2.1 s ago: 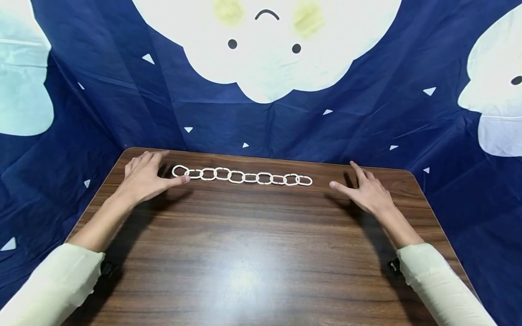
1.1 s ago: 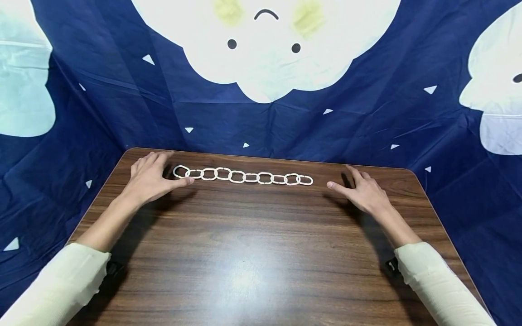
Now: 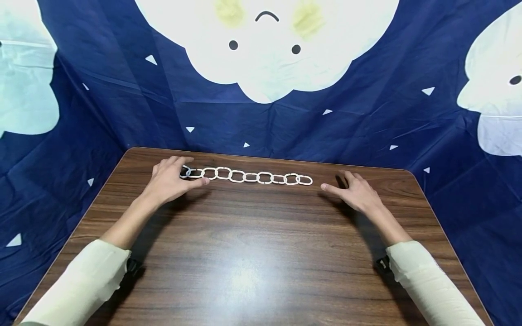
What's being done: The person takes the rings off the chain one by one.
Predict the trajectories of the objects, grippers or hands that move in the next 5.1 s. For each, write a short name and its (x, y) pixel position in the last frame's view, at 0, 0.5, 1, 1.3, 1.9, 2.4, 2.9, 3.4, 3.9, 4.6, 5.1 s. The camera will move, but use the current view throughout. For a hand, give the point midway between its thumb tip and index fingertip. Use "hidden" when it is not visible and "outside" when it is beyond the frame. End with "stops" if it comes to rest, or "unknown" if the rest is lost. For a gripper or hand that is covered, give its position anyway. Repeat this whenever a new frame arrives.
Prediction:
left hand: (193, 169) (201, 170) (209, 173) (216, 176) (228, 180) (241, 186) (251, 188) (260, 190) (271, 193) (281, 191) (289, 190)
right hand: (327, 178) (321, 179) (319, 183) (315, 183) (310, 186) (307, 186) (307, 186) (306, 188) (305, 188) (305, 187) (301, 186)

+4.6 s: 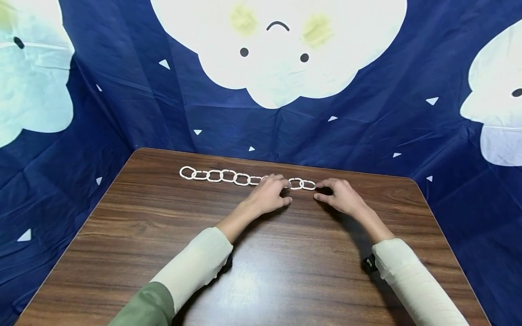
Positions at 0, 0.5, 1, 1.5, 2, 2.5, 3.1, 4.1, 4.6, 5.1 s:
white plastic oval ring: (308, 185) (308, 185) (308, 186) (308, 189) (306, 189) (302, 190) (300, 190) (287, 185) (284, 181) (282, 175)
white plastic oval ring: (295, 184) (295, 184) (295, 184) (295, 184) (297, 184) (295, 187) (293, 190) (285, 190) (286, 189) (283, 185)
left hand: (284, 195) (293, 194) (295, 195) (294, 195) (293, 191) (287, 192) (287, 189) (277, 185) (274, 179) (272, 174)
right hand: (309, 191) (305, 190) (303, 192) (304, 195) (303, 194) (300, 192) (297, 191) (285, 187) (280, 182) (279, 177)

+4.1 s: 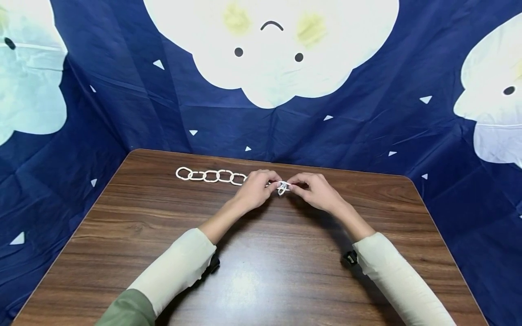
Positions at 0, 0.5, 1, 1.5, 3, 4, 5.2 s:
white plastic oval ring: (284, 185) (281, 180) (279, 175) (279, 168) (276, 166) (281, 170) (287, 176)
white plastic oval ring: (281, 189) (282, 188) (279, 185) (278, 179) stops
left hand: (274, 184) (271, 179) (268, 173) (268, 165) (274, 183) (266, 178) (267, 179)
right hand: (281, 186) (276, 182) (275, 177) (275, 168) (271, 166) (278, 169) (284, 176)

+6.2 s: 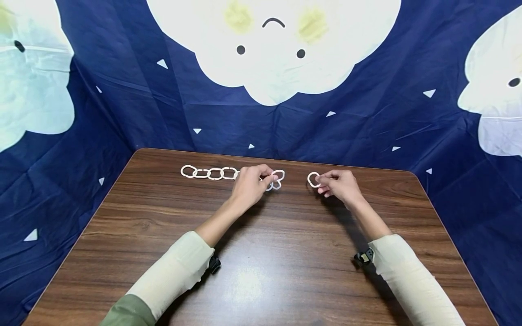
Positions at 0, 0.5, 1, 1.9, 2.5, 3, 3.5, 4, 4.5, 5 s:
white plastic oval ring: (314, 180) (330, 180) (340, 180) (343, 178) (343, 174) stops
right hand: (311, 179) (326, 181) (336, 181) (339, 180) (340, 177) (339, 176) (337, 180) (324, 183) (313, 185) (296, 185)

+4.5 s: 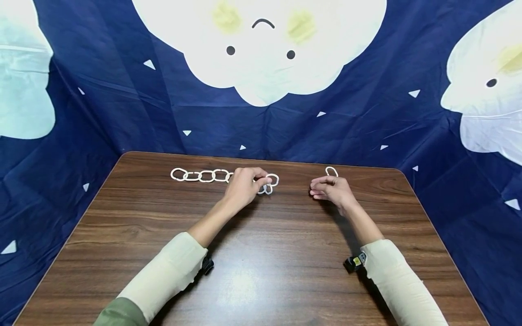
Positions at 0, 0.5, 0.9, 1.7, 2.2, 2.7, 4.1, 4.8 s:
right hand: (305, 185) (288, 185) (278, 182) (269, 181) (275, 181) (278, 181) (276, 180) (274, 179)

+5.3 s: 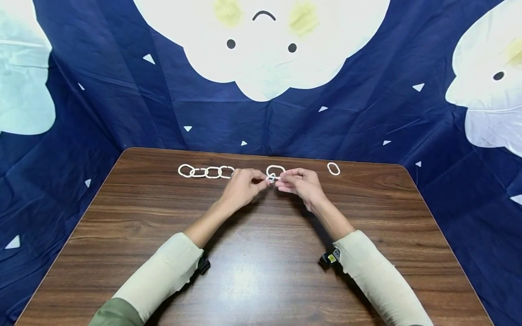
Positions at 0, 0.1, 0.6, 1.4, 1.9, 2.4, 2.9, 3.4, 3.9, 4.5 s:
white plastic oval ring: (276, 172) (276, 171) (277, 171) (279, 171) (284, 172) (295, 172) (315, 171) (329, 171) (333, 179) (333, 182)
right hand: (275, 175) (275, 175) (275, 175) (276, 175) (281, 176) (294, 175) (313, 173) (326, 172) (330, 179) (331, 182)

